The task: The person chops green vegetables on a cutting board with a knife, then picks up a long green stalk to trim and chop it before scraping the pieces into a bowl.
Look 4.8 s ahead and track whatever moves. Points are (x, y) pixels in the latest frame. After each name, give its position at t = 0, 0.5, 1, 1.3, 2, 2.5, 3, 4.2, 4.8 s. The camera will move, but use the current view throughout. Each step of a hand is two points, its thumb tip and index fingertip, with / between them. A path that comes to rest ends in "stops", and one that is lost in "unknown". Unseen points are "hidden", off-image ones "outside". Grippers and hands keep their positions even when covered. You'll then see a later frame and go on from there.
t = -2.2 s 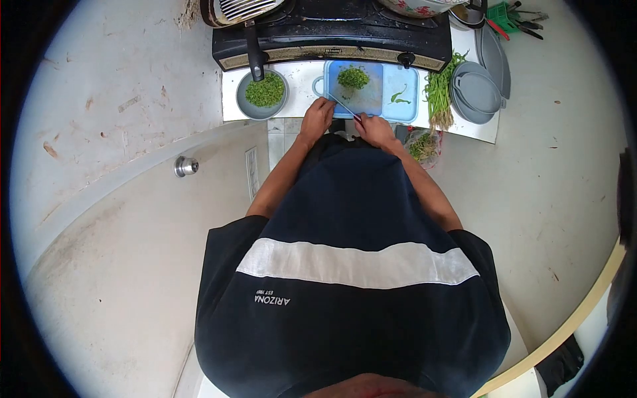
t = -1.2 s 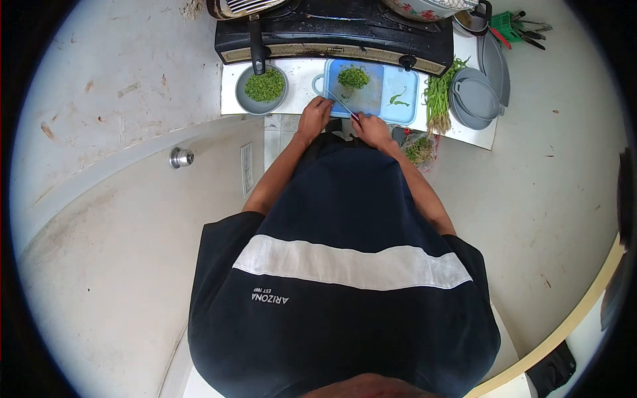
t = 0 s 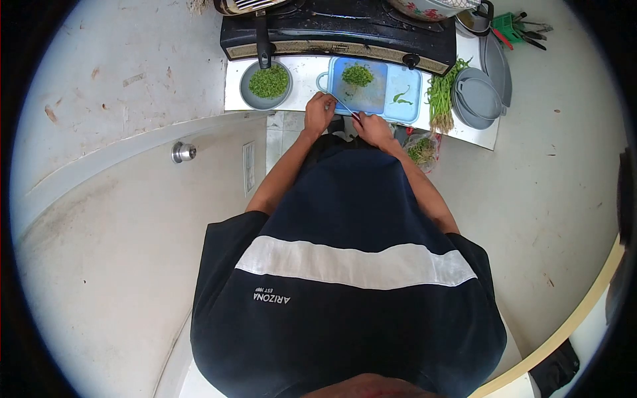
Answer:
kitchen knife with red handle: (347, 107) (348, 109) (350, 110) (359, 98) (356, 107) (351, 105) stops
right hand: (353, 121)/(361, 120) (356, 123)/(364, 120) (360, 126)/(368, 122) (368, 112)/(376, 111) (364, 122)/(371, 121) stops

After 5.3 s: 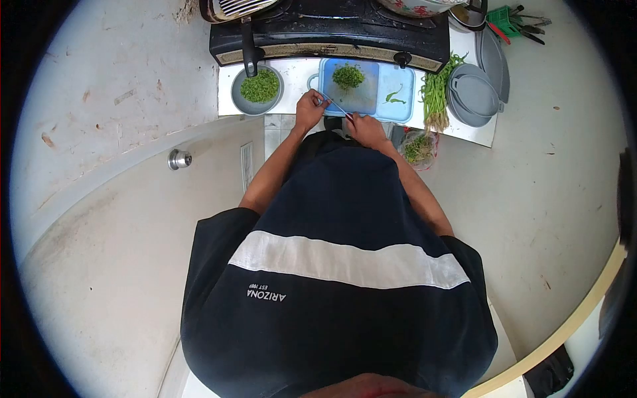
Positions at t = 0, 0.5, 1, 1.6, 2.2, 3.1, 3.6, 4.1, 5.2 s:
kitchen knife with red handle: (339, 107) (341, 109) (340, 109) (341, 109) (342, 109) (344, 111) (343, 109) (348, 96) (367, 95)
left hand: (329, 103)/(321, 102) (330, 103)/(321, 102) (329, 103)/(321, 101) (328, 104)/(321, 102) (331, 103)/(320, 102) (331, 103)/(319, 103) (330, 103)/(319, 102) (339, 102)/(341, 88) (327, 104)/(315, 82)
right hand: (346, 122)/(355, 121) (347, 122)/(356, 123) (346, 123)/(355, 125) (349, 124)/(359, 124) (349, 123)/(358, 124) (349, 125)/(357, 129) (351, 123)/(359, 123) (359, 109)/(367, 107) (379, 108)/(384, 106)

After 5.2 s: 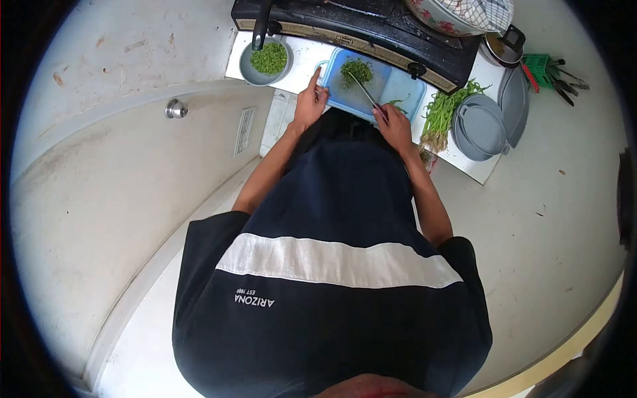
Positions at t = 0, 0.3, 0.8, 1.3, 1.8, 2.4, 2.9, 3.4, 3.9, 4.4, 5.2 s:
kitchen knife with red handle: (368, 95) (348, 105) (355, 90) (355, 87) (374, 103) (418, 148) (433, 153) (450, 159) (448, 156) (449, 140) (421, 77)
thin green vegetable stalk: (398, 104) (398, 104) (398, 104) (398, 104) (398, 104) (398, 104) (402, 109) (400, 104) (399, 105) (407, 101) (385, 96)
left hand: (326, 93)/(320, 69) (308, 108)/(302, 93) (302, 94)/(302, 81) (332, 95)/(353, 77) (340, 91)/(357, 78) (387, 114)/(393, 109) (390, 111)/(397, 109) (405, 102)/(411, 105) (402, 101)/(409, 102) (409, 105)/(413, 103) (382, 102)/(385, 88)
right hand: (376, 111)/(382, 111) (360, 118)/(366, 113) (364, 105)/(371, 102) (359, 101)/(364, 106) (376, 118)/(364, 122) (413, 155)/(401, 152) (431, 163)/(418, 160) (448, 169)/(434, 167) (447, 168)/(434, 166) (442, 150)/(433, 152) (393, 101)/(404, 97)

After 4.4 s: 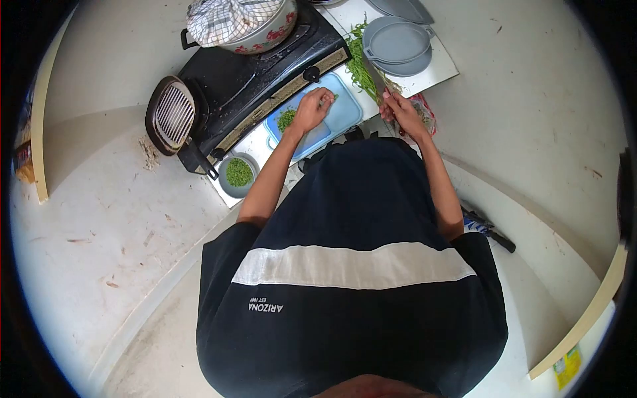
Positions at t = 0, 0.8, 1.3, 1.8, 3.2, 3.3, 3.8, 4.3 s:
kitchen knife with red handle: (378, 84) (292, 85) (291, 89) (287, 85) (291, 100) (293, 101) (289, 96) (293, 94)
thin green vegetable stalk: (330, 99) (299, 120) (294, 122) (290, 118) (305, 137) (306, 136) (300, 131) (304, 127)
left hand: (329, 101)/(330, 97) (294, 127)/(285, 118) (286, 129)/(279, 118) (285, 127)/(276, 116) (300, 139)/(276, 121) (301, 139)/(278, 121) (302, 137)/(293, 127) (299, 137)/(301, 134)
right hand: (384, 96)/(383, 105) (299, 118)/(302, 107) (292, 125)/(297, 116) (288, 121)/(292, 114) (299, 132)/(298, 124) (300, 132)/(300, 125) (294, 126)/(301, 120) (297, 123)/(304, 116)

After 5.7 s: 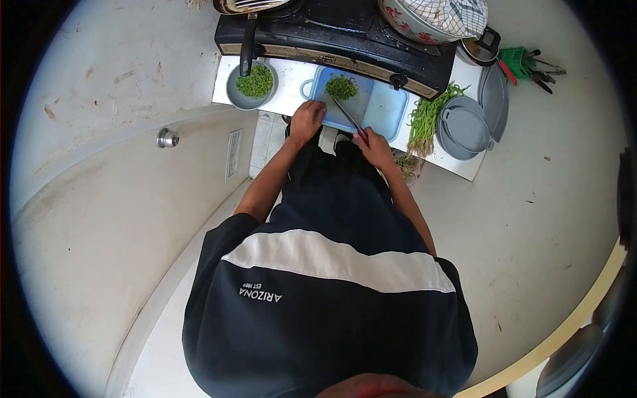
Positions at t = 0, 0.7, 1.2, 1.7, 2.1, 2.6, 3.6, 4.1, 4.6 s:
kitchen knife with red handle: (351, 119) (345, 119) (340, 119) (336, 119) (337, 119) (338, 122) (335, 115) (338, 112) (335, 117)

